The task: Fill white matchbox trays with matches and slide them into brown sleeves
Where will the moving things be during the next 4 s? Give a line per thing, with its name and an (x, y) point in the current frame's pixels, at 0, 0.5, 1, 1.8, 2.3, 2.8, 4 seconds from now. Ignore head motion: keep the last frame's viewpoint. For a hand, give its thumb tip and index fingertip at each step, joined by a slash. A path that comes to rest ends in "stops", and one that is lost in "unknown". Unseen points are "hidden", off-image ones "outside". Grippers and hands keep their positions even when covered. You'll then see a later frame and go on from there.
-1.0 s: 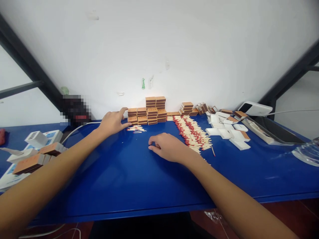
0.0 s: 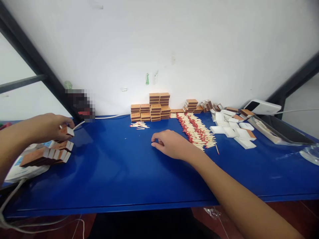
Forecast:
brown matchbox: (67, 131) (138, 112) (141, 111) (136, 110) stops
bunch of brown matchboxes: (44, 157) (44, 157) (44, 157) (44, 157) (44, 157) (47, 153) (129, 112)
left hand: (71, 134)/(73, 129) (136, 116)/(141, 112) (141, 115)/(140, 105) (135, 117)/(134, 109) (42, 159)/(48, 144) (54, 153)/(56, 140) (134, 118)/(132, 103)

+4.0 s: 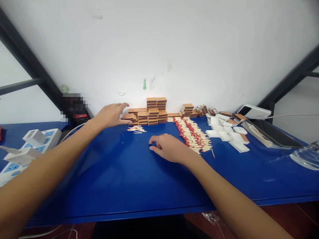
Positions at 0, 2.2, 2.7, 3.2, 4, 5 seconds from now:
bunch of brown matchboxes: (128, 117) (128, 106) (136, 108) (138, 106) (141, 110) (140, 109)
brown matchbox: hidden hidden (140, 117) (137, 130) stops
left hand: (132, 122)/(130, 108) (124, 115)/(132, 100) (134, 118)/(140, 106) (136, 109)/(139, 104) (143, 108)/(144, 108) (142, 116)/(141, 107)

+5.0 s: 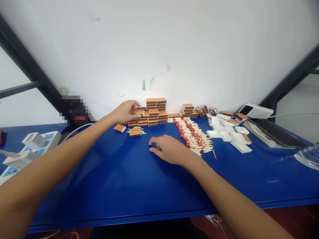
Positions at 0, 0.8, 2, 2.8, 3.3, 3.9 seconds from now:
brown matchbox: (125, 119) (125, 119) (125, 118) (121, 124) stops
left hand: (142, 117)/(140, 108) (143, 110)/(140, 103) (132, 125)/(132, 114) (118, 123)/(117, 122) (120, 133)/(123, 124) (124, 128)/(123, 125)

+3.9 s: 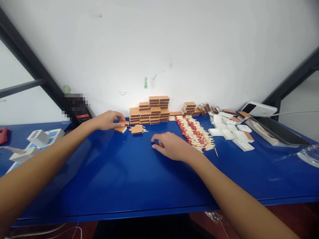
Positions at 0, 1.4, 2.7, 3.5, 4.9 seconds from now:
brown matchbox: (121, 129) (133, 106) hidden (133, 106) (133, 106)
brown matchbox: (137, 129) (137, 129) (142, 110) hidden (142, 111)
brown matchbox: (125, 123) (133, 104) hidden hidden hidden
left hand: (126, 126)/(124, 123) (137, 110)/(133, 102) (142, 114)/(140, 109) (152, 113)/(161, 110) (131, 143)/(130, 144)
right hand: (155, 146)/(153, 144) (155, 146)/(153, 144) (154, 146)/(153, 144) (154, 146)/(153, 144) (185, 104)/(195, 103)

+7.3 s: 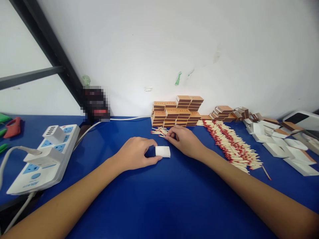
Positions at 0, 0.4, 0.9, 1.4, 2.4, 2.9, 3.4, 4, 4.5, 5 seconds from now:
white matchbox tray: (162, 152) (160, 147) (164, 150) (164, 150) (163, 152) (165, 152) (166, 154) (166, 156) stops
red-tipped match: (164, 136) (165, 144) (164, 153) (164, 154) hidden hidden hidden hidden hidden hidden
red-tipped match: hidden hidden (167, 134) (170, 144) hidden hidden hidden hidden hidden hidden
red-tipped match: hidden hidden hidden hidden hidden (168, 143) (165, 154) hidden hidden hidden
left hand: (159, 157)/(157, 150) (157, 152)/(154, 146) (161, 156)/(158, 149) (160, 155)/(158, 149) (160, 158)/(158, 150) (162, 158)/(159, 151) (163, 161)/(159, 153) stops
right hand: (166, 137)/(168, 139) (171, 143)/(172, 147) (172, 136)/(172, 136) (176, 141)/(177, 144) (174, 144)/(176, 146) (173, 144)/(175, 147) (169, 140)/(162, 132) (164, 139)/(159, 134) (175, 142)/(177, 144) (177, 142)/(179, 144)

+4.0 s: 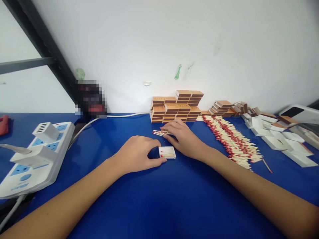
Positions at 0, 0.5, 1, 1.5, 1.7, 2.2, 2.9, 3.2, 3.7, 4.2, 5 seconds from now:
red-tipped match: hidden hidden hidden hidden hidden hidden (171, 139) (171, 140) (172, 142) (167, 151) hidden
right hand: (164, 135)/(159, 131) (175, 139)/(177, 140) (177, 138)/(179, 140) (176, 141)/(178, 143) (177, 140)/(178, 141) (173, 143)/(171, 144) (175, 139)/(177, 141) (176, 139)/(177, 141) (177, 140)/(178, 142) (173, 142)/(173, 144) (173, 139)/(174, 142)

